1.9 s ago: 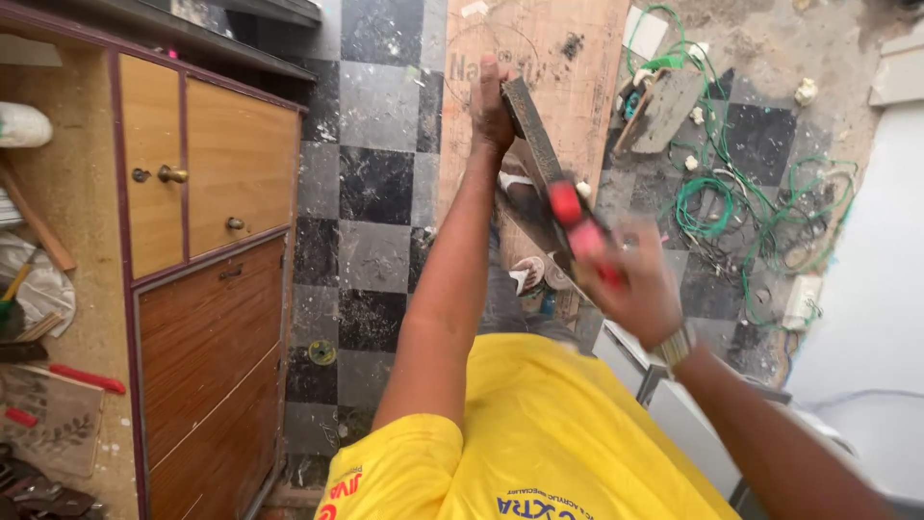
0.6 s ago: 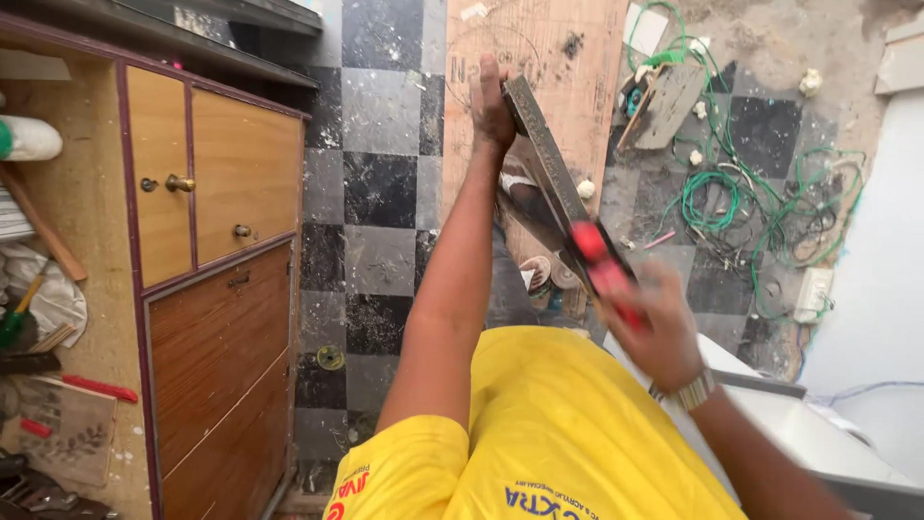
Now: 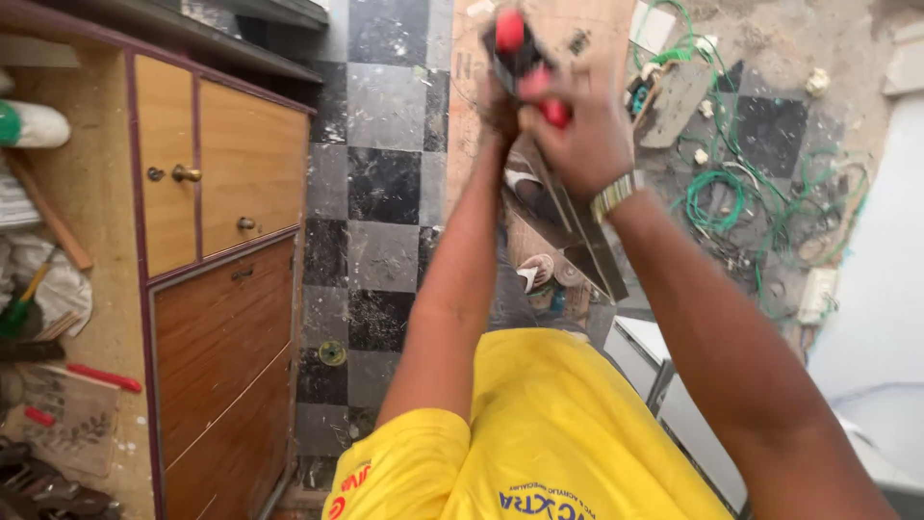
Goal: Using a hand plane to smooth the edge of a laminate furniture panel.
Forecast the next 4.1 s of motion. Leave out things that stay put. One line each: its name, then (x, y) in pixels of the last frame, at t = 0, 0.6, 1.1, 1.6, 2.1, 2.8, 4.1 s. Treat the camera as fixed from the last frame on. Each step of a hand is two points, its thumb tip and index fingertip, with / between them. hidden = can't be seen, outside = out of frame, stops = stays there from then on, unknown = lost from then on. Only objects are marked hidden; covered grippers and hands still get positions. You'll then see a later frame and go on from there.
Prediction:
red and black hand plane: (527, 69) (534, 122) (619, 322) (510, 114) (589, 251) (628, 308) (730, 379)
grey and white laminate panel: (563, 217) (566, 230) (548, 183) (551, 212) (543, 177) (549, 180) (534, 186)
left hand: (490, 60)/(523, 52) (492, 68)/(506, 70) (473, 58)/(507, 88) (465, 64)/(498, 88) (473, 68)/(504, 98) (481, 67)/(502, 86) (585, 225)/(521, 179)
right hand: (530, 130)/(538, 104) (535, 173)/(543, 153) (610, 349)/(616, 329) (515, 171)/(519, 146) (587, 288)/(593, 270) (622, 346)/(626, 325) (765, 411)/(717, 359)

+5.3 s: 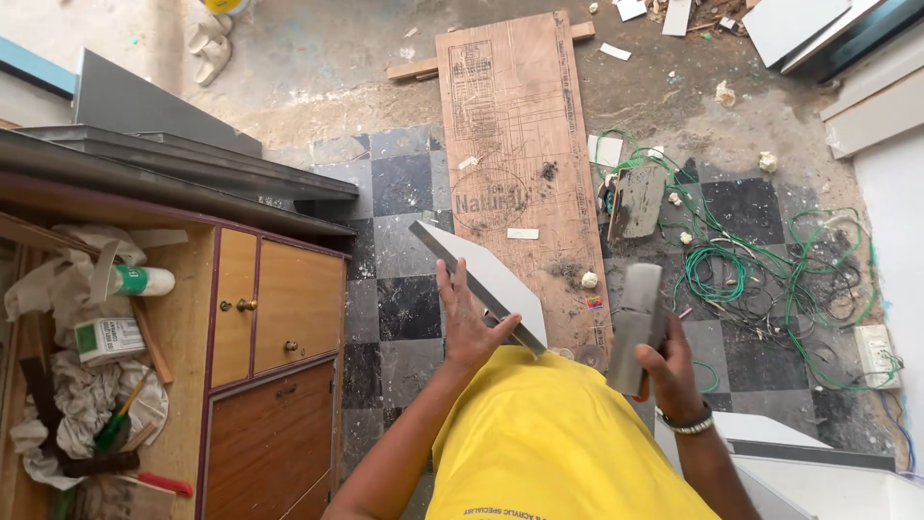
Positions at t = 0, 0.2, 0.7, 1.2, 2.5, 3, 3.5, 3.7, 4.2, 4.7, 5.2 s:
red and black hand plane: (635, 328) (607, 309) (594, 286) (591, 272) (573, 260) (556, 255) (629, 279) (652, 303) (665, 312) (643, 338) (574, 326)
grey and white laminate panel: (485, 286) (484, 283) (477, 261) (477, 261) (477, 261) (477, 261) (477, 261) (477, 261) (499, 258) (489, 275) (507, 267)
left hand: (520, 318)/(458, 260) (515, 313)/(456, 259) (574, 320)/(549, 263) (583, 318)/(584, 276) (562, 297)/(582, 268) (556, 293)/(562, 264) (615, 331)/(608, 275) (581, 322)/(579, 284) (570, 295)/(546, 291) (537, 301)/(502, 257) (419, 208)/(440, 188)
right hand: (642, 348)/(645, 309) (611, 330)/(612, 293) (594, 311)/(590, 292) (606, 302)/(602, 288) (592, 258)/(602, 235) (642, 299)/(644, 303) (623, 298)/(612, 285) (654, 310)/(636, 303) (694, 319)/(658, 302) (664, 345)/(646, 328) (582, 363)/(578, 336)

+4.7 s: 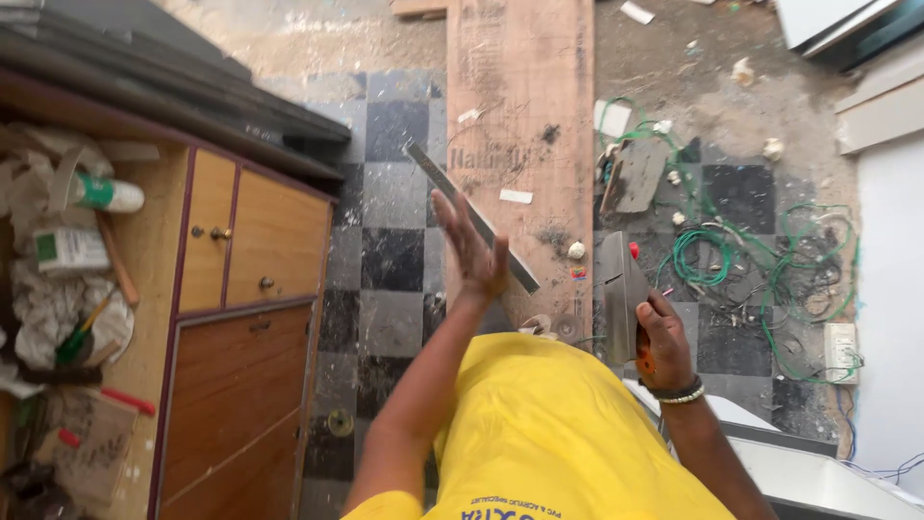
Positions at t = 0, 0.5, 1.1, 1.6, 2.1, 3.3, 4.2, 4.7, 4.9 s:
red and black hand plane: (622, 298) (553, 277) (446, 142) (503, 208) (532, 249) (447, 123) (415, 79) (534, 245) (438, 108)
grey and white laminate panel: (474, 218) (496, 218) (508, 231) (493, 189) (503, 199) (512, 224) (514, 225) (498, 195) (508, 221)
left hand: (519, 248)/(488, 200) (410, 144)/(435, 127) (424, 126)/(457, 136) (436, 117)/(464, 140) (439, 118)/(466, 142) (441, 116)/(469, 134) (452, 129)/(474, 132) (438, 115)/(469, 133) (438, 119)/(470, 132)
right hand: (641, 306)/(627, 289) (556, 314)/(557, 287) (455, 180)/(454, 163) (500, 238)/(501, 220) (525, 278)/(529, 262) (451, 161)/(457, 148) (415, 115)/(420, 98) (532, 272)/(531, 252) (443, 141)/(445, 123)

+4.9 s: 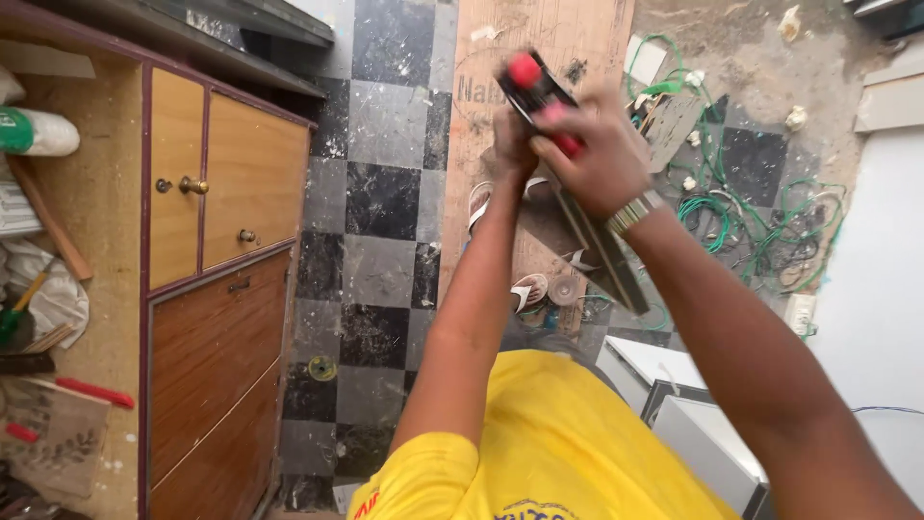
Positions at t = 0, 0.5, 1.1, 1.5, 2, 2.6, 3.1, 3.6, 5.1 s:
red and black hand plane: (543, 104) (643, 348) (585, 227) (563, 154) (631, 313) (553, 97) (570, 146) (640, 323) (677, 174)
grey and white laminate panel: (575, 231) (571, 209) (550, 199) (570, 231) (571, 208) (581, 234) (574, 236) (568, 203) (577, 226)
left hand: (513, 93)/(545, 111) (512, 94)/(538, 118) (520, 122)/(536, 115) (525, 107)/(542, 107) (521, 99)/(544, 118) (543, 117)/(525, 101) (516, 102)/(544, 123) (513, 97)/(537, 119) (517, 132)/(522, 106)
right hand: (542, 153)/(546, 125) (634, 369)/(638, 347) (582, 267)/(586, 244) (555, 194)/(559, 180) (618, 338)/(621, 309) (550, 148)/(557, 126) (570, 190)/(572, 174) (627, 346)/(632, 322) (662, 210)/(672, 184)

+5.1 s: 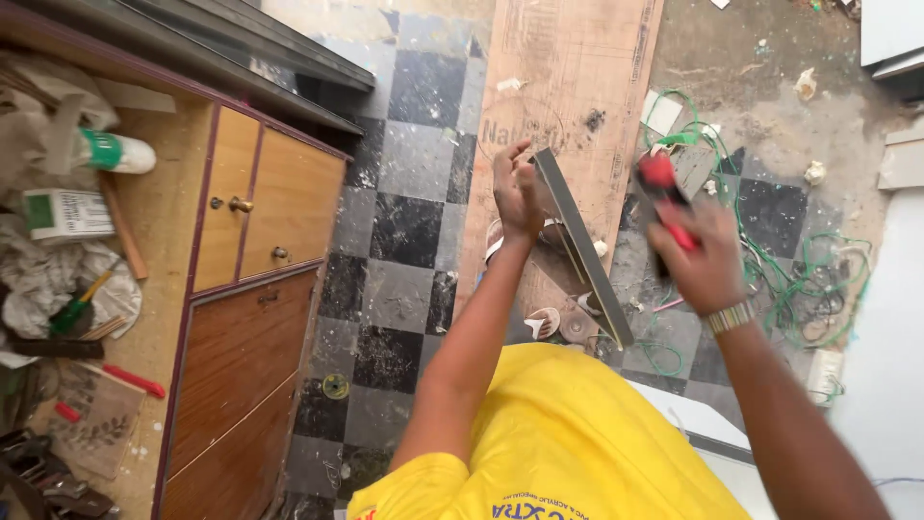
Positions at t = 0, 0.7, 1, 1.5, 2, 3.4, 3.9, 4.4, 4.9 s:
red and black hand plane: (666, 205) (668, 376) (668, 420) (658, 345) (574, 192) (626, 219) (531, 143) (590, 257) (612, 137)
grey and white laminate panel: (576, 248) (576, 236) (576, 244) (575, 249) (574, 257) (588, 257) (576, 254) (564, 232) (542, 259)
left hand: (523, 164)/(530, 144) (547, 155)/(531, 139) (544, 157)/(531, 146) (521, 140)/(531, 155) (531, 147)/(548, 155) (538, 155)/(561, 174) (543, 150)/(554, 164) (530, 149)/(549, 165) (479, 152)/(512, 155)
right hand: (652, 236)/(662, 214) (651, 453)/(657, 442) (662, 425)/(670, 414) (644, 377)/(656, 354) (567, 230)/(573, 216) (623, 261)/(626, 234) (540, 187)/(538, 166) (582, 285)/(587, 265) (605, 169)/(613, 147)

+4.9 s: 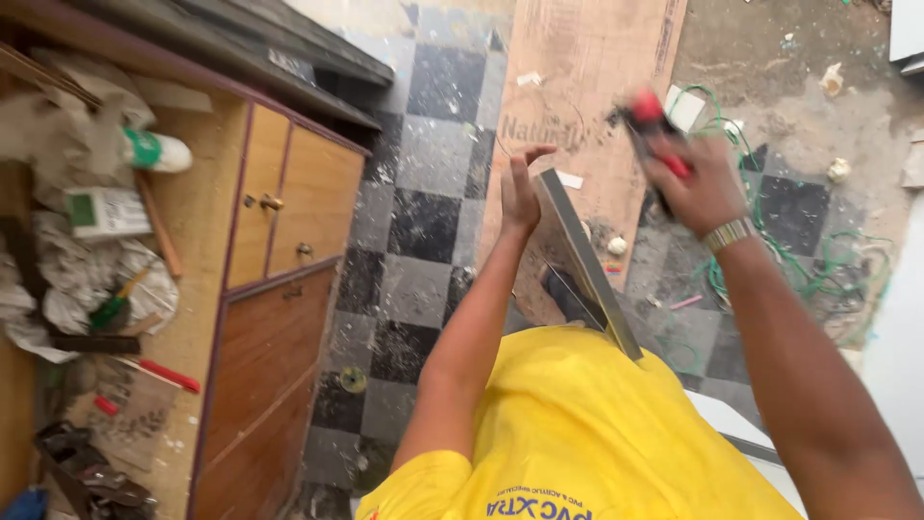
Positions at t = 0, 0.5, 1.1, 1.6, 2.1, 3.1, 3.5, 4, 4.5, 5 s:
red and black hand plane: (658, 142) (701, 232) (733, 302) (698, 306) (714, 352) (701, 324) (710, 330) (709, 330) (681, 294) (582, 204)
grey and white laminate panel: (580, 263) (579, 269) (611, 256) (609, 246) (596, 252) (587, 248) (586, 248) (584, 244) (589, 246) (585, 266)
left hand: (520, 153)/(551, 156) (542, 181)/(544, 163) (617, 258)/(558, 225) (666, 324)/(600, 266) (644, 338)/(591, 274) (615, 279)/(570, 246) (588, 228)/(552, 203) (545, 149)/(544, 143) (535, 159)/(551, 148) (540, 172)/(553, 146)
right hand: (650, 173)/(657, 151) (703, 395)/(711, 397) (725, 308)/(732, 296) (696, 314)/(697, 301) (705, 358)/(712, 347) (695, 335)/(698, 326) (704, 343)/(706, 334) (704, 343)/(707, 333) (675, 318)/(684, 294) (579, 246)/(583, 228)

